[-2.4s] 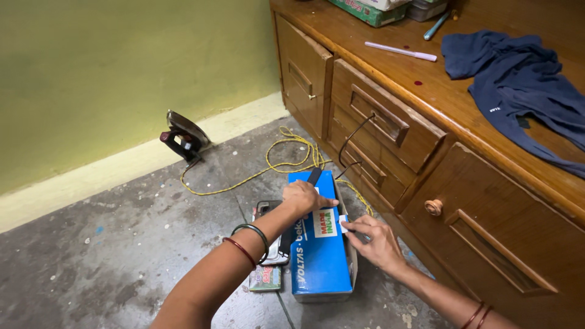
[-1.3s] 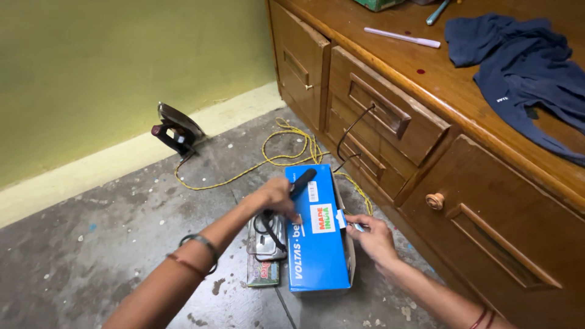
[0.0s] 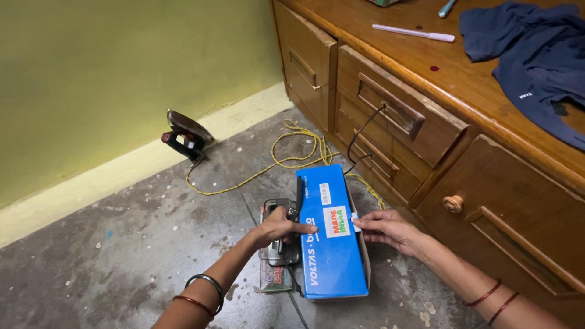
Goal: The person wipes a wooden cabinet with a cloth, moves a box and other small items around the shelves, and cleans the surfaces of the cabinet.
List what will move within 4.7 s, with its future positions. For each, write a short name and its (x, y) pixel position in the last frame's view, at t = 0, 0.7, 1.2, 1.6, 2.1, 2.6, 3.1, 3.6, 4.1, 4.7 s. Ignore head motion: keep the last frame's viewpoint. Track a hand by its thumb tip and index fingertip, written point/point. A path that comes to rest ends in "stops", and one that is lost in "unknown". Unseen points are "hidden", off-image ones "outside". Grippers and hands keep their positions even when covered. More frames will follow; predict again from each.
bunch of knife and black tools: (295, 212) (291, 210) (294, 210) (296, 227) (295, 230) (297, 231) (294, 243) (270, 219) (222, 253) (239, 264)
left hand: (315, 231)/(304, 232) (315, 231)/(303, 232) (315, 228)/(304, 231) (316, 233)/(310, 237) (309, 244)/(306, 233) (314, 244)/(305, 234) (322, 234)/(316, 231) (291, 171)/(296, 184) (252, 208)/(249, 220) (244, 194)/(252, 208)
right hand: (359, 222)/(360, 224) (361, 227)/(360, 225) (355, 227)/(359, 225) (359, 231)/(358, 229) (358, 230)/(359, 229) (355, 231)/(357, 236) (363, 240)/(366, 225) (324, 224)/(319, 208) (266, 230)/(265, 220) (327, 200)/(319, 190)

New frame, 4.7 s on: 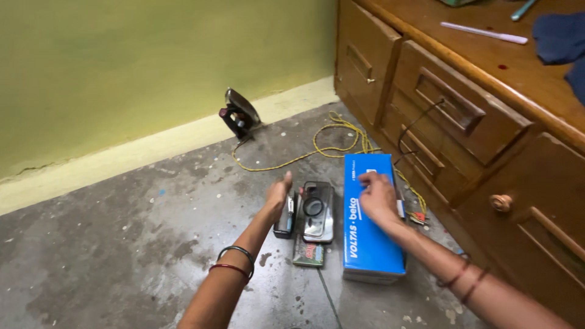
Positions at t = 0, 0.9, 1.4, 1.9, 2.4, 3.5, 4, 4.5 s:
left hand: (289, 173)/(292, 188) (381, 178)/(374, 187) (382, 186)/(366, 185) (398, 189)/(396, 181) (397, 175)/(399, 157) (389, 177)/(400, 156) (388, 178)/(397, 158) (393, 177)/(391, 150)
right hand: (369, 187)/(362, 176) (397, 206)/(388, 195) (377, 202)/(370, 200) (392, 221)/(393, 212) (392, 245)/(401, 232) (394, 256)/(407, 257) (403, 230)/(404, 207) (399, 225)/(398, 203)

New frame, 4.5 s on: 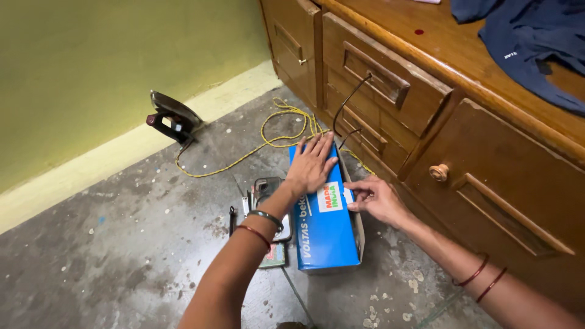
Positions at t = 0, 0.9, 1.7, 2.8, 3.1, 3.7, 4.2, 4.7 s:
left hand: (336, 159)/(330, 132) (312, 172)/(284, 152) (320, 197)/(339, 182) (326, 186)/(323, 158) (327, 185)/(325, 157) (328, 182)/(327, 156) (326, 179)/(324, 155) (324, 177)/(324, 161)
right hand: (349, 208)/(345, 185) (352, 208)/(354, 196) (349, 208)/(350, 202) (351, 192)/(351, 194) (348, 193)/(350, 192) (346, 194)/(348, 192) (365, 203)/(366, 190) (319, 259)/(359, 191)

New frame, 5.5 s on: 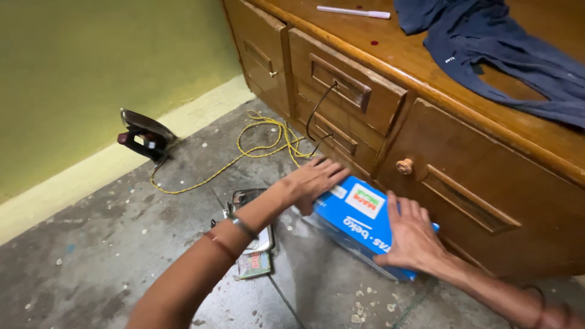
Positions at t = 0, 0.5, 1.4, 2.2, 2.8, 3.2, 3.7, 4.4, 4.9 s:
blue Voltas Beko iron box: (358, 218) (389, 218) (386, 219) (382, 203) (369, 209) (369, 209) (380, 218) (384, 214) (380, 219)
dark blue cloth: (484, 46) (484, 46) (486, 34) (343, 260) (348, 245) (352, 191) (360, 166) (341, 189) (350, 231)
left hand: (305, 211)/(347, 169) (333, 200)/(366, 169) (326, 205)/(347, 164) (335, 204)/(344, 164) (329, 250)/(330, 228) (338, 168)/(344, 175) (331, 188)/(326, 152) (327, 180)/(329, 171) (328, 167)/(329, 167)
right hand: (380, 261)/(393, 191) (396, 261)/(411, 215) (481, 72)/(500, 46) (348, 243)/(345, 204) (354, 169)/(361, 167) (350, 164)/(351, 141) (373, 209)/(348, 187) (352, 237)/(347, 230) (362, 272)/(349, 257)

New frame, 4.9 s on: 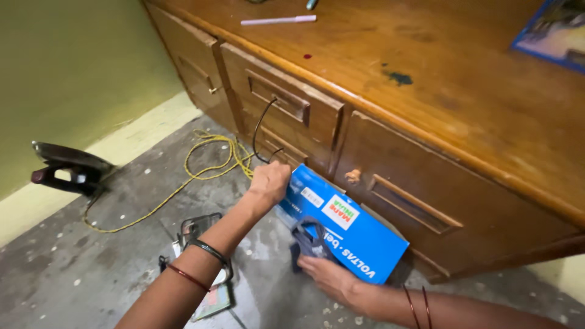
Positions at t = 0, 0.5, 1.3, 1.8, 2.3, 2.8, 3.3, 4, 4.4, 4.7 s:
blue Voltas Beko iron box: (340, 227) (350, 225) (333, 244) (380, 207) outside outside outside outside outside outside
dark blue cloth: (309, 247) (291, 270) (290, 281) stops
left hand: (282, 179)/(284, 178) (294, 210)/(328, 170) (274, 242)/(302, 183) (234, 169)/(314, 42) outside outside outside (495, 44)/outside (469, 12)/outside (468, 19)/outside
right hand: (329, 283)/(315, 268) (329, 273)/(327, 234) (376, 298)/(384, 213) (491, 247)/(482, 99) outside outside outside outside outside outside

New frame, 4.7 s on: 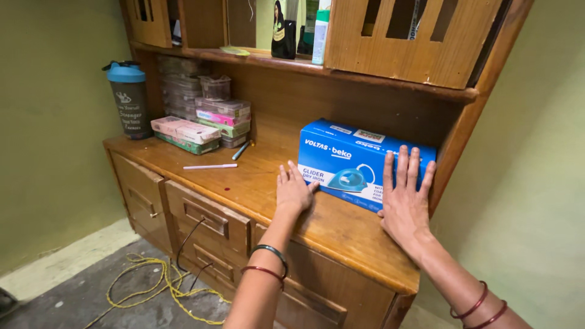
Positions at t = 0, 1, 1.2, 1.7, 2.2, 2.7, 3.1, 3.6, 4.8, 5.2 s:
blue Voltas Beko iron box: (363, 165) (309, 162) stops
small green and white carton: outside outside outside outside outside outside (155, 322) (152, 263) (209, 127) (188, 137)
left hand: (320, 181)/(288, 159) (169, 284)/(193, 240) (152, 305)/(144, 255) outside outside outside outside (140, 264)/(146, 270) (179, 168)/(175, 159) (146, 201)/(151, 193)
right hand: (381, 213)/(394, 155) outside/(217, 286) outside/(179, 312) outside outside outside (176, 324)/(174, 311) (161, 309)/(168, 250) (205, 140)/(236, 123) (183, 166)/(197, 136)

